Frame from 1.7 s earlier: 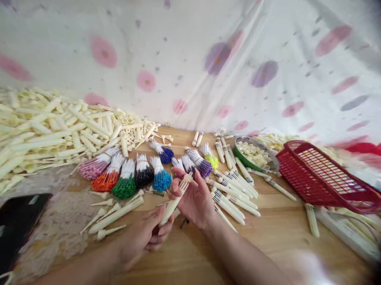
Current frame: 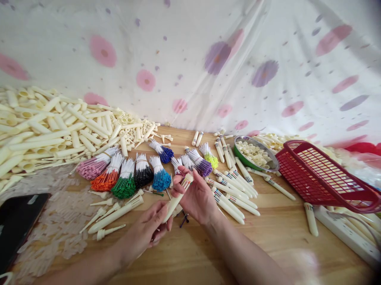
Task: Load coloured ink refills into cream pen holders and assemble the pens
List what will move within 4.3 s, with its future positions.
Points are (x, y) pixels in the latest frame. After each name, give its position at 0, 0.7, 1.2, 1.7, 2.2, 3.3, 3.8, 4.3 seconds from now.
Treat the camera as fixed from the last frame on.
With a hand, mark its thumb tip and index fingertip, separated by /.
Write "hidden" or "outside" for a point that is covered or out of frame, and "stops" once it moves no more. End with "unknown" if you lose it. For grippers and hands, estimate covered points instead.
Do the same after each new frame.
assembled cream multicolour pen: (176, 199) (172, 197) (172, 198) (174, 200) (170, 191) hidden hidden hidden
cream slotted pen holder: (117, 215) (117, 215) (117, 215) (117, 215) (117, 215) (135, 200) (93, 215) hidden
left hand: (173, 207)/(173, 218) (167, 205)/(172, 220) (167, 206)/(171, 221) (169, 207)/(171, 222) (167, 204)/(167, 208) (131, 201)/(129, 206) (129, 190)/(130, 186) unknown
right hand: (192, 169)/(181, 168) (180, 182)/(172, 169) (180, 183)/(176, 165) (194, 168)/(178, 170) (185, 174)/(179, 172) (201, 167)/(204, 176) (170, 182)/(177, 191) (101, 168)/(98, 167)

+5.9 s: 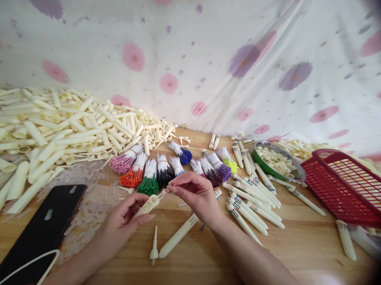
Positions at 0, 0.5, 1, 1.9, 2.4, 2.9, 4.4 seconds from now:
cream slotted pen holder: (145, 210) (142, 210) (143, 211) (136, 205) (136, 205) (112, 203) (112, 203)
pink-tipped ink refill: (164, 192) (155, 197) hidden hidden hidden hidden hidden
left hand: (150, 213)/(150, 203) (149, 211)/(150, 203) (150, 213)/(154, 205) (142, 202)/(145, 198) (143, 203)/(144, 197) (122, 189)/(122, 184) (119, 184)/(114, 181)
right hand: (171, 190)/(173, 187) (156, 196)/(154, 203) (156, 207)/(151, 203) (190, 184)/(202, 197) (205, 197)/(203, 197) (150, 189)/(149, 186) (131, 173)/(126, 171)

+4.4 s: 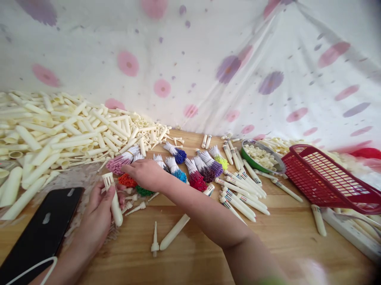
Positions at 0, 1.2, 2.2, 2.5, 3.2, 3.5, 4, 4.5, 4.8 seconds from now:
cream slotted pen holder: (114, 200) (140, 205) (144, 208) stops
orange-tipped ink refill: hidden (172, 180) (169, 183) (167, 185) (166, 186) (166, 187) (166, 187) (158, 192) (153, 192)
left hand: (120, 182)/(114, 182) (144, 208)/(145, 198) (146, 211)/(150, 201) stops
right hand: (130, 173)/(124, 171) (189, 168)/(190, 165) (183, 172)/(184, 169) (179, 175)/(179, 172) (177, 177)/(177, 174) (179, 176)/(179, 173) (179, 176)/(179, 173) (163, 191)/(162, 190) (157, 195)/(155, 189)

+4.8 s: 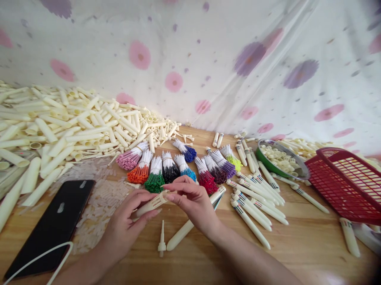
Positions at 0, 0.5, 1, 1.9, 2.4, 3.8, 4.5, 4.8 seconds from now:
cream slotted pen holder: (151, 205) (146, 200) (153, 206) (149, 203) (152, 206) (153, 213) (156, 214) (158, 211)
cream slotted pen holder: (181, 234) (181, 234) (180, 225) (180, 232) stops
cream multicolour pen: (216, 196) (216, 196) (206, 199) hidden hidden (220, 194) stops
orange-tipped ink refill: (161, 190) (154, 189) (163, 197) (158, 197) (164, 202) (157, 223) (163, 222) (168, 214)
teal tweezers: (213, 215) (213, 215) (208, 209) (200, 200) (191, 189) (178, 215) (178, 217) (183, 211)
left hand: (154, 208)/(157, 199) (151, 203)/(147, 192) (157, 209)/(157, 201) (155, 205)/(151, 200) (156, 207)/(155, 202) (154, 212)/(154, 210) (154, 214)/(158, 210) (159, 215)/(163, 205)
right hand: (166, 194)/(164, 188) (211, 184)/(221, 196) (215, 204)/(212, 208) (202, 201)/(198, 204) (193, 195)/(189, 190) (187, 214)/(181, 218) (183, 219)/(190, 229) (189, 209)/(192, 221)

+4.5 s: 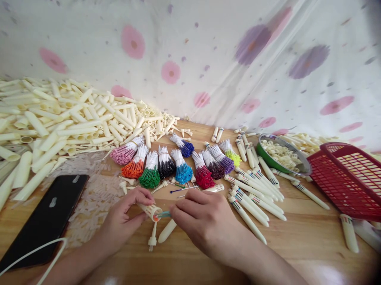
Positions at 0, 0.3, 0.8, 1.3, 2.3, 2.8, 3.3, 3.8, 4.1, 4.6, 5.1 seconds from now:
cream slotted pen holder: (149, 210) (151, 206) (156, 207) (153, 209) (146, 208) (147, 206) (146, 207) (147, 206) (147, 206) (147, 208) (149, 205)
orange-tipped ink refill: (156, 218) (161, 209) (167, 203) (163, 206) (154, 213) (156, 210) (153, 213) (156, 211) (157, 209) (155, 214) (159, 209)
teal tweezers: (164, 215) (170, 208) (173, 204) (174, 202) (166, 215) (168, 209) (166, 214) (166, 212) (170, 208) (166, 213) (170, 209)
left hand: (147, 210)/(151, 205) (152, 210)/(156, 200) (151, 212)/(162, 196) (150, 210)/(158, 203) (142, 207)/(143, 206) (144, 206)/(147, 204) (140, 206)/(142, 206) (141, 204)/(144, 205) (143, 205)/(146, 205) (141, 207)/(144, 207) (145, 205)/(150, 201)
right hand: (175, 215)/(182, 225) (181, 205)/(184, 217) (179, 202)/(177, 205) (183, 202)/(181, 203) (174, 212)/(177, 222) (178, 206)/(177, 215) (174, 212)/(178, 220) (176, 211)/(179, 223) (182, 206)/(181, 216) (180, 213)/(181, 228) (185, 209)/(184, 225)

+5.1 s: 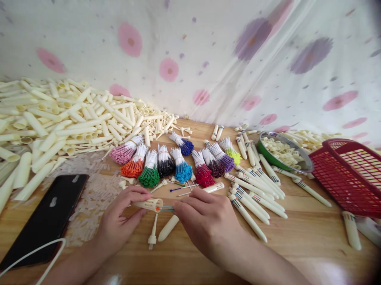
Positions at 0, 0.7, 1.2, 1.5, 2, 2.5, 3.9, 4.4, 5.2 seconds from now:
cream slotted pen holder: (148, 204) (155, 206) (145, 200) (136, 194) (125, 194) (136, 199) (131, 195) (133, 194) (137, 201)
teal tweezers: (167, 208) (169, 206) (180, 195) (179, 209) (196, 225) (196, 225) (196, 225) (196, 225) hidden
left hand: (144, 204)/(149, 200) (151, 208)/(161, 198) (149, 202)/(150, 193) (143, 195)/(139, 187) (132, 183)/(131, 180) (144, 192)/(143, 189) (138, 188)/(138, 186) (140, 191)/(138, 186) (154, 199)/(153, 195)
right hand: (184, 208)/(182, 224) (180, 209)/(182, 216) (184, 194)/(184, 196) (182, 215)/(184, 205) (175, 196)/(174, 190) (187, 225)/(182, 227) (187, 184)/(181, 189) (178, 183)/(178, 186) (161, 198)/(158, 199)

